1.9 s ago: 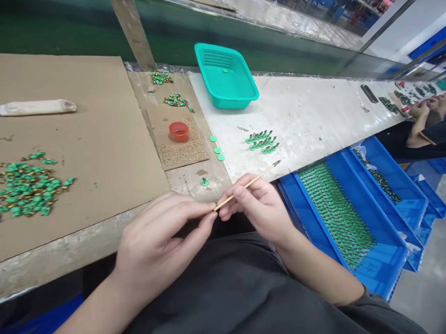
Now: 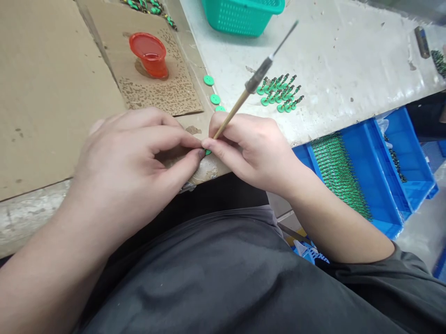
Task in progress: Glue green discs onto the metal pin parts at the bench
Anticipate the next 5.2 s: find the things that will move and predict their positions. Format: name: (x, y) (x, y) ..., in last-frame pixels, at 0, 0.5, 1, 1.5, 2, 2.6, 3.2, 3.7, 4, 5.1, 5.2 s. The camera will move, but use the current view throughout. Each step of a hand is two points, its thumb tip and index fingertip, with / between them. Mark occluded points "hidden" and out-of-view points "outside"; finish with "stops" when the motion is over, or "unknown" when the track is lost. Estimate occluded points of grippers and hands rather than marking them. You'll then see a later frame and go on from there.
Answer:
wooden glue applicator with needle tip: (245, 96) (245, 89) (228, 101) (245, 100) (250, 95) (243, 97) (271, 105) (255, 97) (246, 98) (252, 86) (256, 89)
green and gold pin part on disc base: (207, 151) (205, 150) (204, 149) (208, 149) (207, 148) (207, 147) (214, 149) (214, 151) (215, 152) (215, 149) (216, 149)
left hand: (196, 144)/(200, 150) (197, 143)/(200, 149) (194, 144)/(195, 156) (198, 144)/(200, 150) (198, 144)/(199, 151) (199, 145)/(199, 151) (205, 147)/(207, 146) (205, 144)/(205, 149) stops
right hand: (202, 142)/(207, 151) (200, 140)/(207, 153) (200, 138)/(212, 155) (205, 137)/(217, 158) (205, 137)/(212, 155) (203, 137)/(217, 156) (221, 137)/(233, 155) (212, 144)/(223, 156) (209, 145)/(220, 156) (210, 139)/(228, 154) (212, 139)/(227, 154)

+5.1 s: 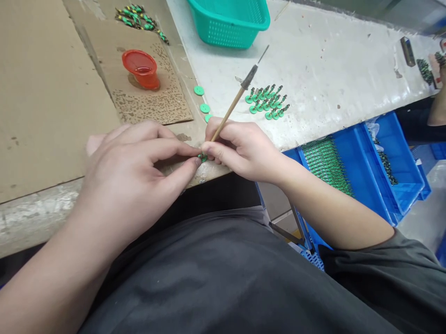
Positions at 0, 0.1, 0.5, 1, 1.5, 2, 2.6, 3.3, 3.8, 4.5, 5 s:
wooden glue applicator with needle tip: (236, 100) (240, 103) (230, 123) (287, 126) (276, 142) (270, 145) (268, 147) (285, 173) (292, 176) (261, 191) (243, 221)
green and gold pin part on disc base: (202, 158) (203, 158) (202, 160) (202, 155) (192, 166) (180, 175) (177, 180) (266, 105) hidden hidden hidden
left hand: (195, 152)/(195, 157) (194, 151)/(195, 158) (195, 150)/(195, 158) (196, 156)/(199, 152) (188, 143)/(175, 160) (180, 144)/(160, 174) unknown
right hand: (197, 149)/(216, 161) (199, 148)/(215, 161) (197, 154)/(202, 163) (241, 141)/(242, 152) (241, 152)/(240, 164) (237, 155)/(237, 166) (237, 155)/(236, 165) (264, 180)/(254, 189) (274, 181)/(266, 190) (256, 213)/(263, 225) (211, 205)/(196, 186)

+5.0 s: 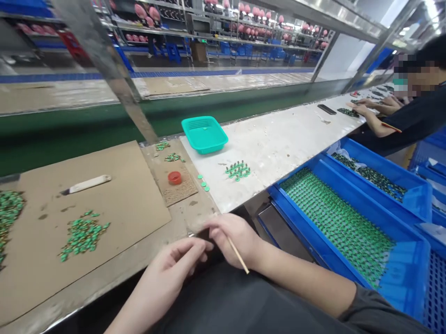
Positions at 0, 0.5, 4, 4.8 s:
wooden glue applicator with needle tip: (229, 241) (214, 196) (184, 155) (199, 170)
flat green disc: (207, 188) (201, 186) hidden (186, 214)
left hand: (208, 241)/(205, 258) (134, 245)/(140, 245) unknown
right hand: (209, 233)/(201, 226) (205, 189)/(203, 193) (166, 164)/(182, 171) (177, 177)/(187, 185)

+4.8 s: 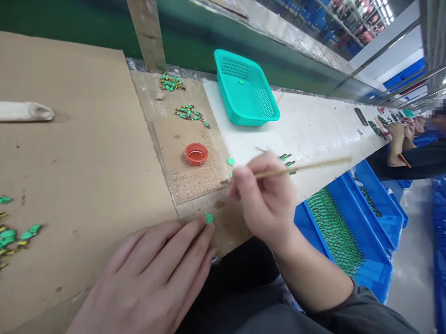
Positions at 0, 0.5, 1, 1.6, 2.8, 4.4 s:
wooden glue applicator with needle tip: (286, 170) (272, 236) (271, 234) (276, 127) (239, 122) (270, 225)
left hand: (202, 261)/(216, 235) (197, 275)/(213, 249) (193, 280)/(220, 251) (204, 261)/(214, 239) (203, 256)/(214, 234) (200, 274)/(212, 244)
right hand: (234, 168)/(241, 186) (218, 227)/(228, 242) (216, 226)/(225, 239) (224, 122)/(242, 154) (203, 123)/(224, 144) (217, 226)/(228, 233)

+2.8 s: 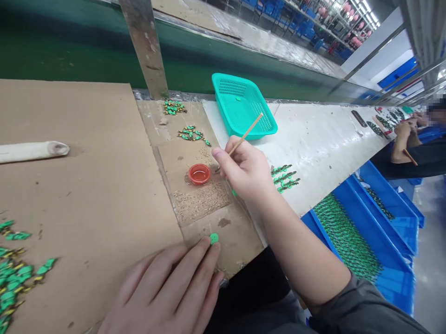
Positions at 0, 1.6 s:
wooden glue applicator with needle tip: (240, 142) (277, 243)
left hand: (212, 278)/(222, 254) (210, 297)/(220, 263)
right hand: (207, 146)/(227, 162) (225, 247)/(236, 253)

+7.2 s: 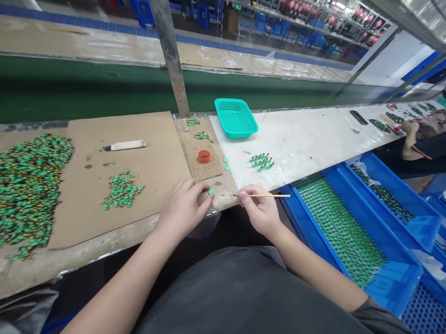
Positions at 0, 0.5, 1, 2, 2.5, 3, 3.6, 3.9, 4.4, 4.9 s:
wooden glue applicator with needle tip: (261, 196) (267, 201) (254, 201) (243, 216) (235, 197) (226, 195) (243, 170) (244, 171) (242, 176) (246, 179)
green and gold pin part: hidden hidden hidden (212, 215) (197, 204) (201, 193) (215, 187) (215, 187) (218, 189) (218, 190)
left hand: (211, 194)/(210, 192) (141, 193)/(134, 190) unknown
right hand: (241, 193)/(238, 200) (244, 196)/(239, 198) (234, 188)/(230, 198) (214, 216)/(217, 219) (221, 195)/(216, 192) (223, 189)/(212, 183) (239, 173)/(244, 170) (240, 174)/(244, 171) (238, 181)/(237, 183) (240, 183)/(241, 189)

